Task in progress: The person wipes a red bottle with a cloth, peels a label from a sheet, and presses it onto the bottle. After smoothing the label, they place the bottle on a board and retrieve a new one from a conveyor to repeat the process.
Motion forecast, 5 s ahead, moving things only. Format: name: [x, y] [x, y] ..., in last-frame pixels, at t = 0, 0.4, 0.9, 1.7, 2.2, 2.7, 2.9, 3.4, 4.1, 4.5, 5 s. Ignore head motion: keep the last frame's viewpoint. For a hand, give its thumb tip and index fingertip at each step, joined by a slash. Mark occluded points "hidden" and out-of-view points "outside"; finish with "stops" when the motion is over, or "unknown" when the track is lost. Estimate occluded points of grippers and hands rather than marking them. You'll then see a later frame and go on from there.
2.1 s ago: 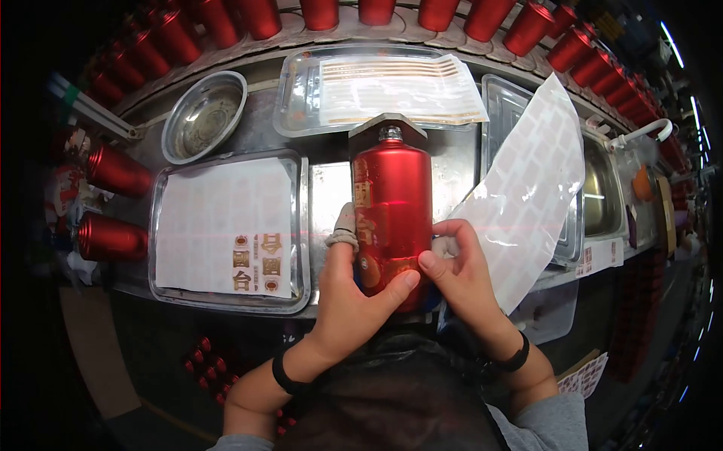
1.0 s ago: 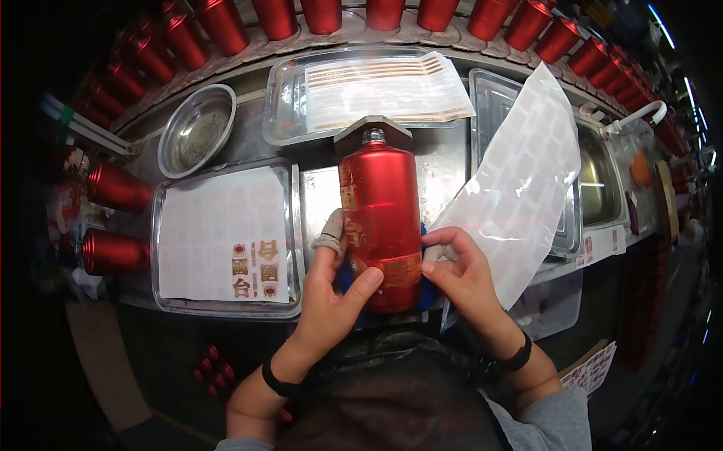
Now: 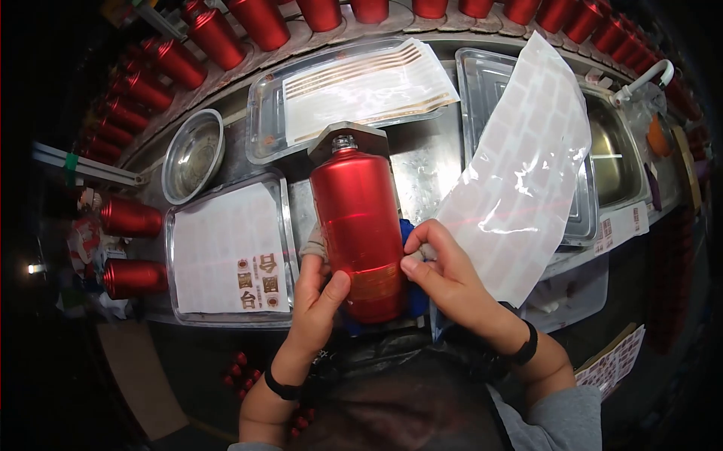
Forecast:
left hand: [345, 271]/[332, 222] [348, 271]/[331, 225] [356, 275]/[330, 226] [367, 277]/[335, 228] [364, 279]/[338, 231] [365, 280]/[339, 232] [365, 281]/[337, 232] [347, 278]/[331, 230] [361, 289]/[330, 229] [364, 284]/[330, 230] [364, 282]/[332, 230]
right hand: [400, 262]/[410, 253] [394, 262]/[410, 250] [396, 274]/[411, 250] [402, 273]/[413, 252] [403, 282]/[413, 258] [395, 284]/[412, 257] [396, 279]/[411, 257] [397, 282]/[406, 280] [398, 275]/[406, 275] stops

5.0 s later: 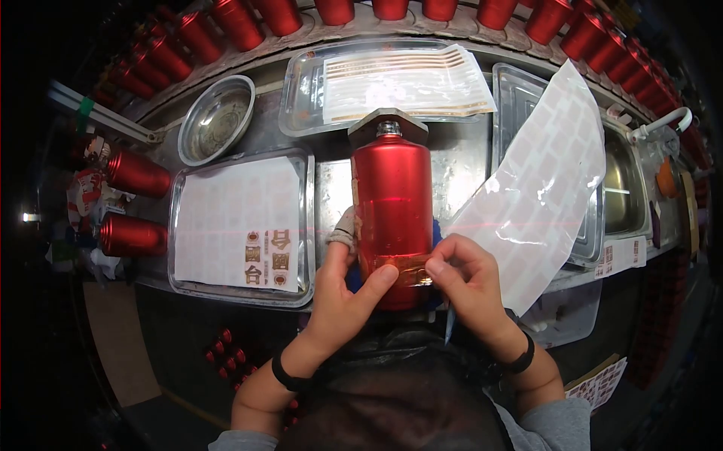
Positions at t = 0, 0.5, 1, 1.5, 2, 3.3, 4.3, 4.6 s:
dark blue scraper card: [450, 322] [450, 325] [451, 323] hidden hidden hidden [462, 305] [434, 283]
left hand: [391, 267]/[361, 212] [405, 264]/[373, 217] [410, 258]/[351, 203] [409, 268]/[356, 207] [406, 275]/[361, 207] [404, 281]/[361, 207] [381, 268]/[354, 206] [352, 259]/[344, 207]
right hand: [424, 266]/[433, 270] [419, 270]/[433, 272] [427, 264]/[435, 267] [421, 262]/[439, 258] [419, 262]/[437, 260] [418, 270]/[438, 263] [436, 250]/[446, 250] [428, 272]/[438, 242]

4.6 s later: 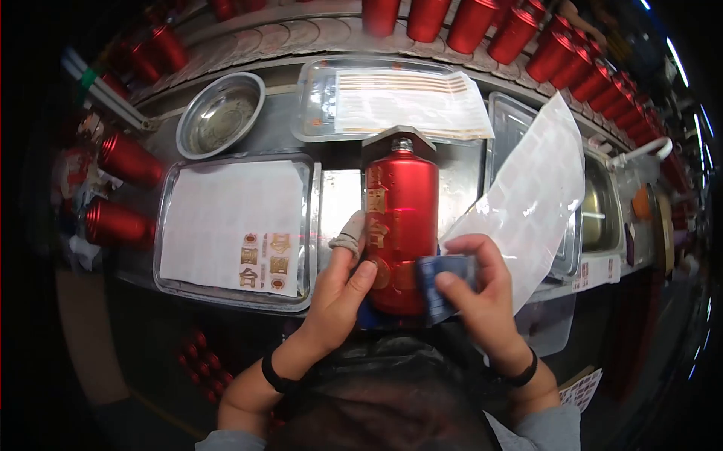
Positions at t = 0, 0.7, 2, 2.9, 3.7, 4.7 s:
dark blue scraper card: [445, 285] [441, 285] [466, 267] [470, 265] [467, 306] [434, 319]
left hand: [370, 262]/[358, 214] [397, 281]/[358, 219] [392, 262]/[369, 214] [413, 315]/[419, 279] [390, 307]/[393, 254] [374, 304]/[383, 248]
right hand: [441, 275]/[448, 249] [439, 272]/[452, 256] [456, 257]/[465, 248] [467, 265]/[480, 253] [445, 305]/[459, 297] [428, 319]/[431, 312]

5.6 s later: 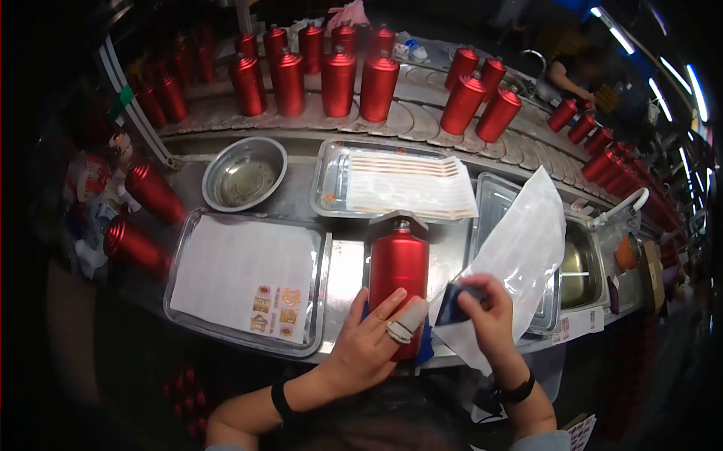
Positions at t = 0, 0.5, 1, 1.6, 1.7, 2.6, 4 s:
dark blue scraper card: [456, 303] [470, 187] [457, 177] [462, 179] [460, 180] [457, 185] [496, 376]
thin gold strip decal: hidden [407, 160] [399, 158] [397, 153] [396, 153] [404, 153] [446, 357]
left hand: [402, 353]/[420, 307] [366, 338]/[342, 272] [357, 315]/[337, 258] [336, 294]/[313, 246] [299, 246]/[283, 215] [367, 129]/[378, 151] [419, 374]/[437, 354]
right hand: [459, 297]/[461, 285] [467, 163]/[469, 152] [447, 160]/[450, 159] [443, 158]/[450, 158] [444, 159]/[449, 158] [436, 158]/[441, 160] [488, 340]/[482, 326]

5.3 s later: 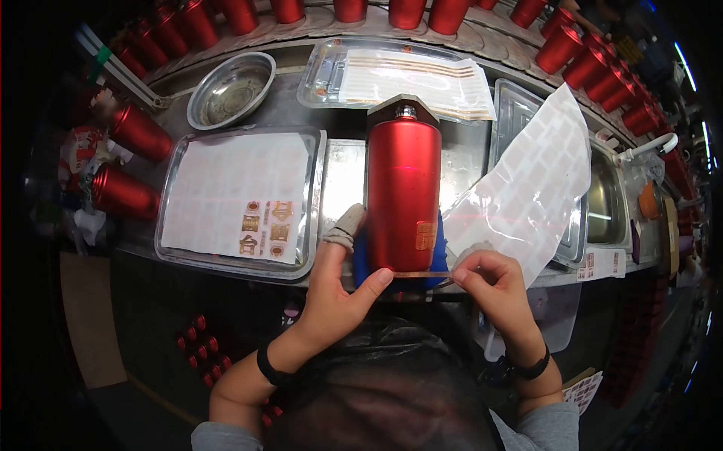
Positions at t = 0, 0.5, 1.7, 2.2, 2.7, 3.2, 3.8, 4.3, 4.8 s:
red bottle with gold lettering: [403, 192] [413, 193] [418, 194] stops
thin gold strip decal: [420, 274] [428, 274] [442, 271] [428, 276] [445, 272] [423, 277] [439, 272] [425, 276] [424, 277]
left hand: [386, 273]/[356, 211] [393, 273]/[364, 215] [407, 293]/[423, 284] [401, 282]/[409, 273] [425, 285]/[438, 280] [390, 279]/[398, 272] [420, 284]/[432, 281] [396, 278]/[406, 278] [406, 280]/[414, 276]
right hand: [457, 274]/[457, 279] [462, 272]/[463, 275] [456, 267]/[457, 272] [451, 276]/[454, 278] [447, 272]/[452, 273] [450, 278]/[457, 280] [444, 272]/[450, 274] [447, 278]/[451, 279] [441, 280]/[446, 281]

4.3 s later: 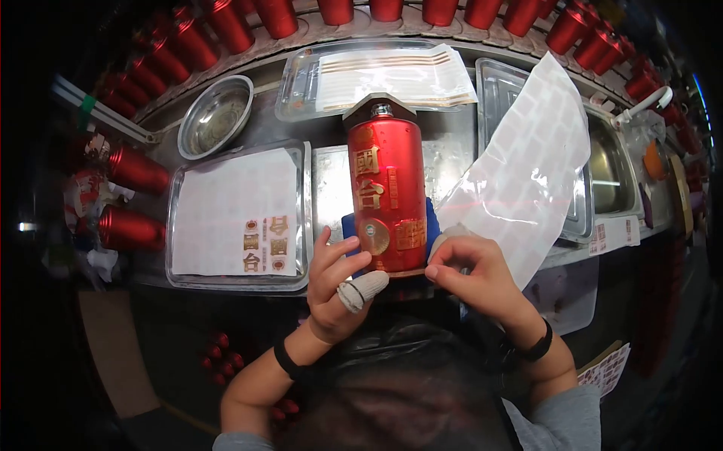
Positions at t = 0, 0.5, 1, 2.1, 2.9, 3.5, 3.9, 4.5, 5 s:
rectangular gold label: [411, 233] [395, 235] [391, 235] hidden hidden hidden hidden hidden hidden
left hand: [379, 277]/[383, 277] [388, 278]/[390, 274] [402, 278]/[404, 276] [384, 278]/[386, 274] [378, 279]/[377, 273] [394, 283]/[403, 278] [394, 273]/[391, 251] [375, 280]/[364, 264] [379, 279]/[375, 269]
right hand: [429, 272]/[435, 273] [423, 275]/[429, 275] [426, 271]/[431, 271] [419, 267]/[428, 265] [405, 276]/[413, 273] [417, 272]/[426, 272] [418, 285]/[429, 264] [408, 279]/[423, 257] [406, 278]/[417, 277]

